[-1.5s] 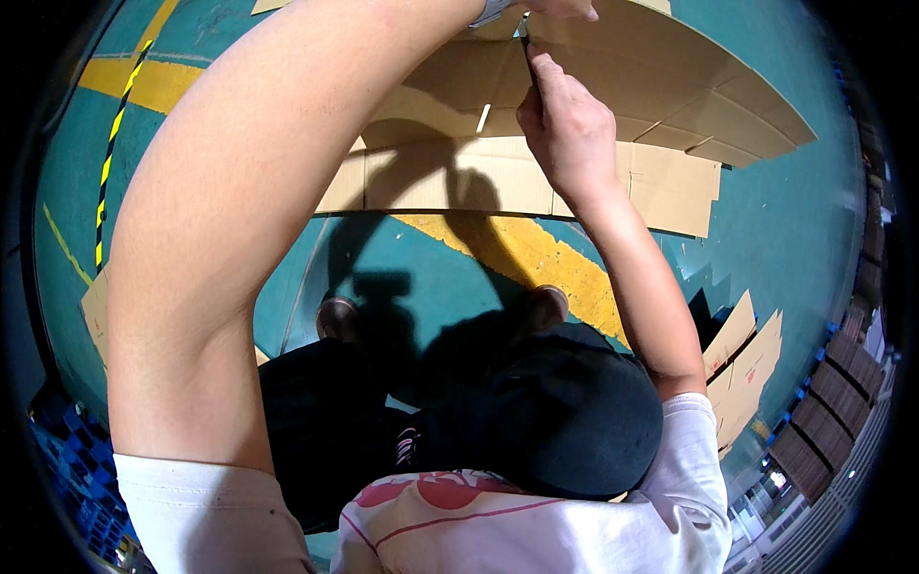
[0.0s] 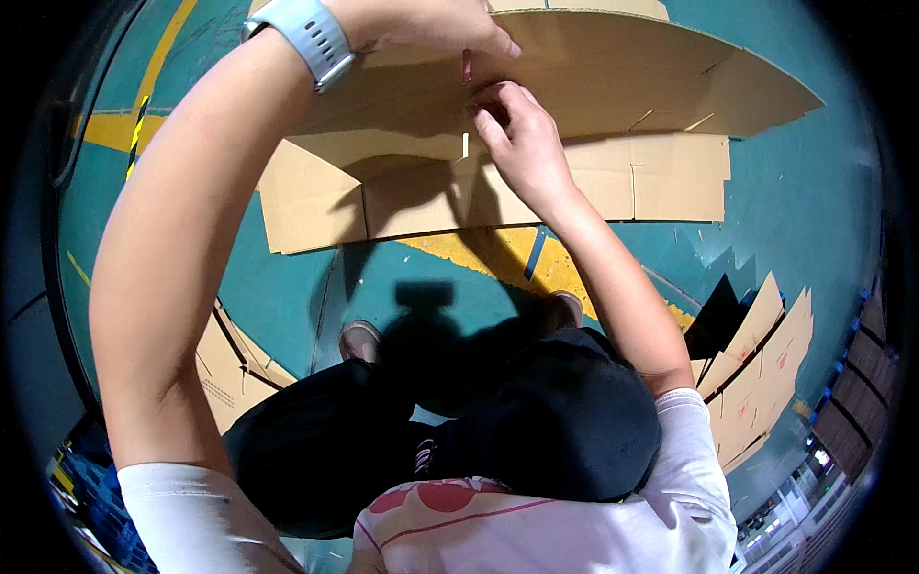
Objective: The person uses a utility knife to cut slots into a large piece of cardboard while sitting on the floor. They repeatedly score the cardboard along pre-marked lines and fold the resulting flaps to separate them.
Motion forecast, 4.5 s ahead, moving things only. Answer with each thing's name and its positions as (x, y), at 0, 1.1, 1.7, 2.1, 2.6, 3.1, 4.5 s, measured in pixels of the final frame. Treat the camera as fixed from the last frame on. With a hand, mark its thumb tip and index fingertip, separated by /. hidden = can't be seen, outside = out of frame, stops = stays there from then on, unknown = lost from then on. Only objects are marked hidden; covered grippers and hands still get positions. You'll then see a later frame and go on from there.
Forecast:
slotted brown cardboard sheet: (481, 86) (487, 150) (528, 121) (561, 116) (611, 101) (625, 105) (628, 101)
left hand: (514, 51)/(471, 56) (588, 116)/(522, 131) (548, 66)/(491, 72) (400, 109)/(381, 107) (662, 65)/(613, 63) (661, 88)/(607, 74) (573, 67)/(531, 58)
right hand: (476, 114)/(486, 103) (496, 113)/(481, 132) (420, 141)/(425, 140) (569, 172)/(571, 163) (598, 104)/(613, 105) (597, 103)/(613, 103) (626, 142)/(632, 143)

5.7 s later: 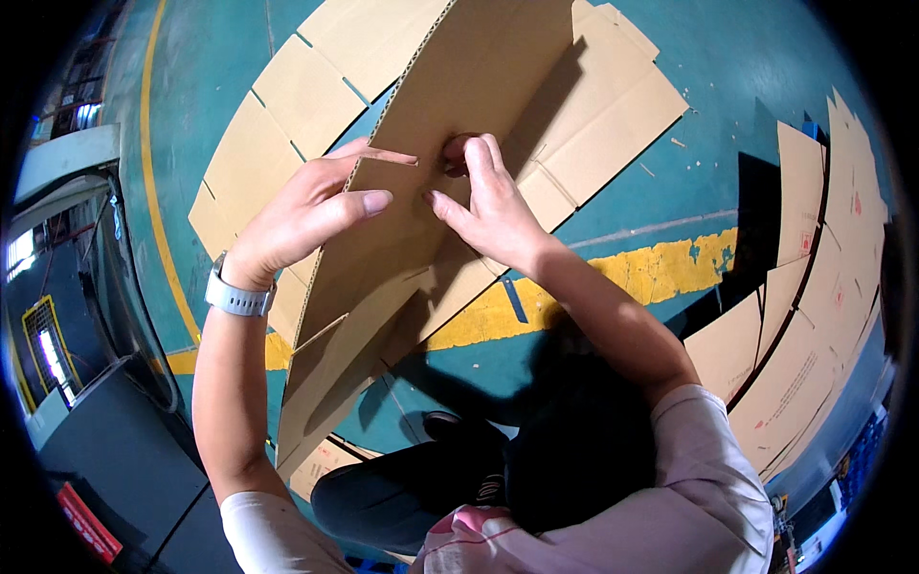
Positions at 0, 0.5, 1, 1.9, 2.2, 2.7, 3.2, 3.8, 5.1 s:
slotted brown cardboard sheet: (409, 201) (399, 226) (389, 221) (402, 232) (385, 255) (318, 231) (293, 94) stops
dark flat knife blade: (515, 301) (515, 301) (515, 301) (515, 301) (515, 301) (515, 301) (515, 301) (518, 296) (561, 251)
left hand: (386, 196)/(402, 171) (395, 201)/(412, 163) (396, 185)/(412, 165) (422, 168)/(422, 162) (401, 184)/(381, 199) (227, 249)/(226, 243) (383, 218)/(371, 187) (397, 172)/(369, 156) (384, 191)/(355, 164)
right hand: (434, 197)/(458, 154) (440, 200)/(463, 156) (433, 164)/(444, 169) (435, 172)/(442, 171) (455, 262)/(478, 255) (484, 28)/(489, 13) (501, 252)/(502, 248) (524, 306)/(530, 283) (566, 261)/(570, 250)

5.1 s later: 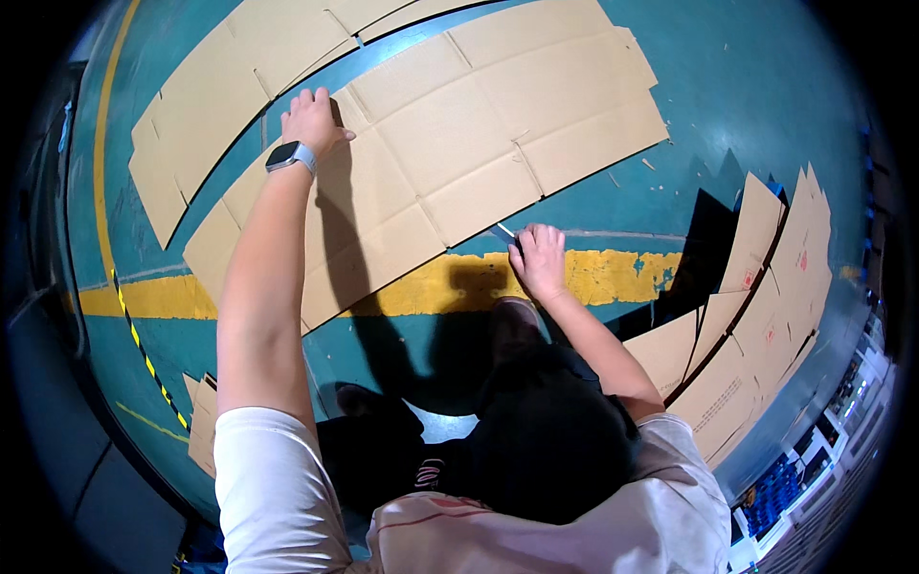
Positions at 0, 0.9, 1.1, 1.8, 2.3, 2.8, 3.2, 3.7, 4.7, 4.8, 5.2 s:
slotted brown cardboard sheet: (416, 158) (436, 148) (458, 146) (497, 206) (453, 228) (485, 107) (423, 114) (428, 125) (442, 128) stops
dark flat knife blade: (511, 237) (525, 202) (517, 209) (672, 112) (620, 230) (629, 119) (605, 35) (600, 59) (621, 71) stops
left hand: (346, 136)/(324, 101) (339, 148)/(325, 104) (307, 166)/(289, 144) (465, 119)/(446, 103) (436, 184)/(414, 165) (276, 142)/(271, 120) (491, 19)/outside (514, 30)/(484, 4) (513, 38)/(488, 14) stops
right hand: (513, 247)/(521, 237) (530, 210)/(538, 213) (514, 215)/(521, 221) (654, 123)/(650, 123) (617, 227)/(612, 233) (597, 141)/(614, 111) (581, 59)/(594, 46) (579, 76)/(590, 67) (612, 69)/(608, 64) (611, 69)/(606, 64) (604, 69)/(603, 67)

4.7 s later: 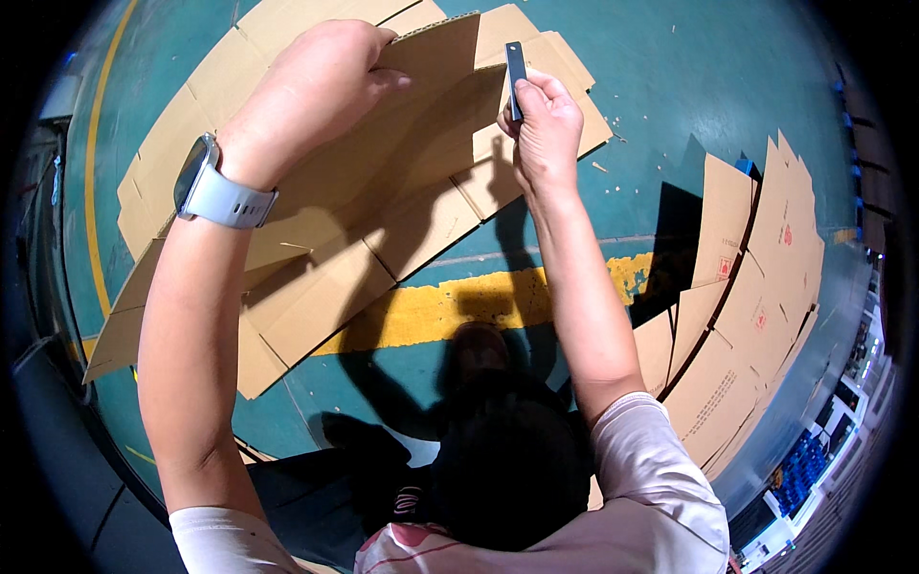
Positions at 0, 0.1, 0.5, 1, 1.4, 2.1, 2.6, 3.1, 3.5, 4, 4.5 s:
slotted brown cardboard sheet: (323, 187) (324, 186) (321, 183) (320, 185) (325, 181) (323, 181) (321, 185) (325, 182) (328, 183) (320, 189) (313, 204)
dark flat knife blade: (515, 80) (514, 79) (510, 81) (506, 76) (506, 82) (482, 100) (485, 84) (475, 99) (477, 109) (486, 77) (479, 82)
right hand: (518, 79)/(514, 75) (516, 79)/(512, 75) (508, 82)/(508, 79) (505, 76)/(504, 76) (498, 86)/(502, 81) (477, 104)/(480, 95) (484, 86)/(484, 80) (472, 101)/(474, 94) (473, 111)/(475, 105) (487, 109)/(495, 94) (477, 103)/(490, 100)

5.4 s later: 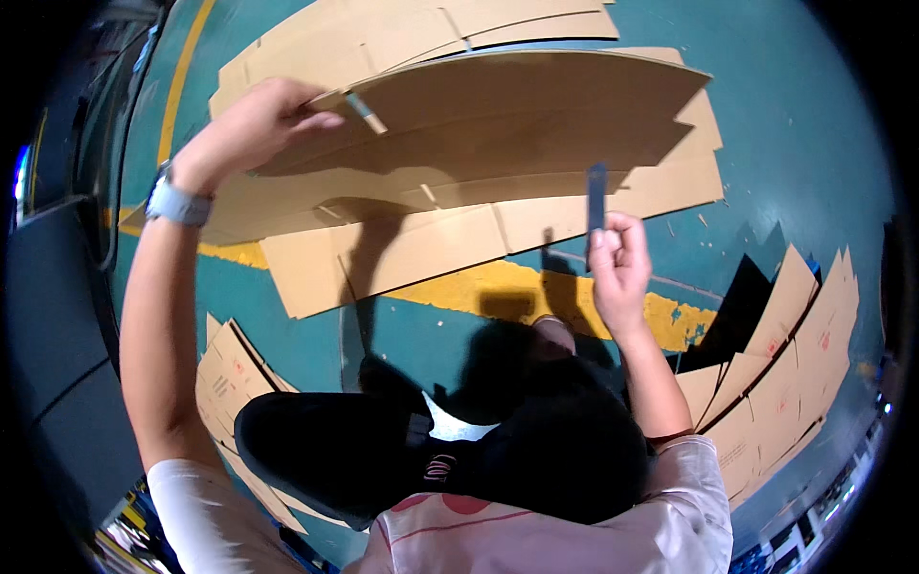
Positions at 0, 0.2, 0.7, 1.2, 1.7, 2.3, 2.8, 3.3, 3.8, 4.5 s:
slotted brown cardboard sheet: (409, 151) (420, 150) (449, 157) (463, 153) (462, 156) (459, 162) (456, 158) (429, 156) (433, 160) (428, 167)
dark flat knife blade: (596, 208) (525, 160) (556, 108) (557, 122) (564, 98) (568, 115) (561, 178) (459, 161) (486, 129) (489, 142)
left hand: (338, 124)/(320, 117) (463, 90)/(437, 75) (525, 69)/(504, 65) (524, 66)/(506, 63) (525, 64)/(506, 61) (527, 66)/(512, 61) (524, 66)/(499, 58) (423, 104)/(392, 97) (456, 90)/(441, 84) (454, 90)/(436, 88)
right hand: (593, 236)/(597, 225) (535, 196)/(541, 178) (557, 130)/(570, 130) (560, 161)/(571, 159) (568, 127)/(578, 124) (569, 147)/(582, 146) (567, 210)/(579, 207) (476, 195)/(486, 189) (493, 156)/(507, 154) (499, 183)/(509, 177)

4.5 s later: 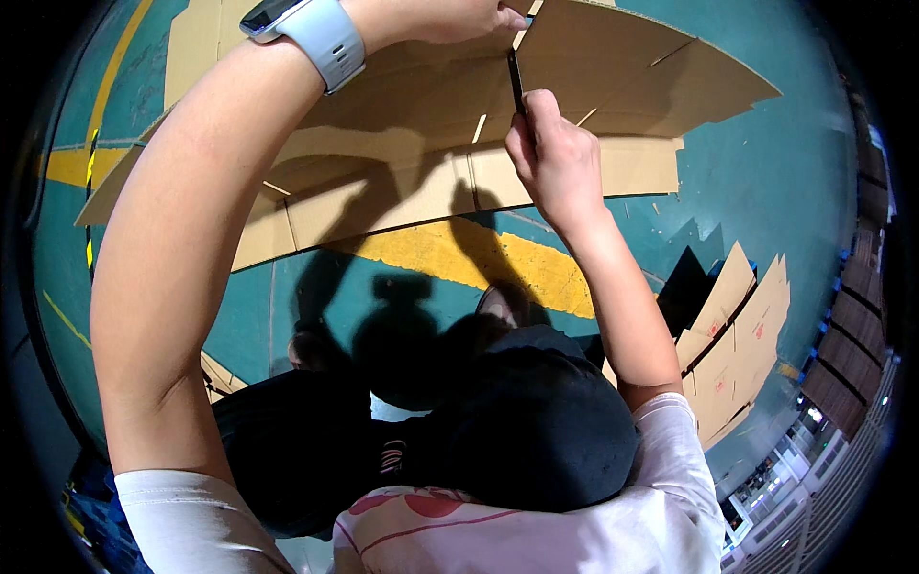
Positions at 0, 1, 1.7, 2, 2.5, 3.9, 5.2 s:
slotted brown cardboard sheet: (452, 89) (457, 96) (374, 101) (378, 112) (354, 123) (354, 131) (351, 136)
dark flat knife blade: (517, 83) (528, 83) (450, 179) (373, 144) (358, 129) (367, 113) (361, 120)
left hand: (514, 21)/(487, 16) (519, 24)/(502, 19) (401, 47)/(361, 34) (365, 60)/(347, 57) (349, 57)/(322, 61) (361, 59)/(351, 53) (360, 62)/(349, 57)
right hand: (513, 126)/(531, 121) (524, 119)/(539, 111) (467, 214)/(478, 209) (405, 185)/(412, 178) (378, 170)/(382, 159) (380, 141)/(381, 134) (370, 151)/(382, 143)

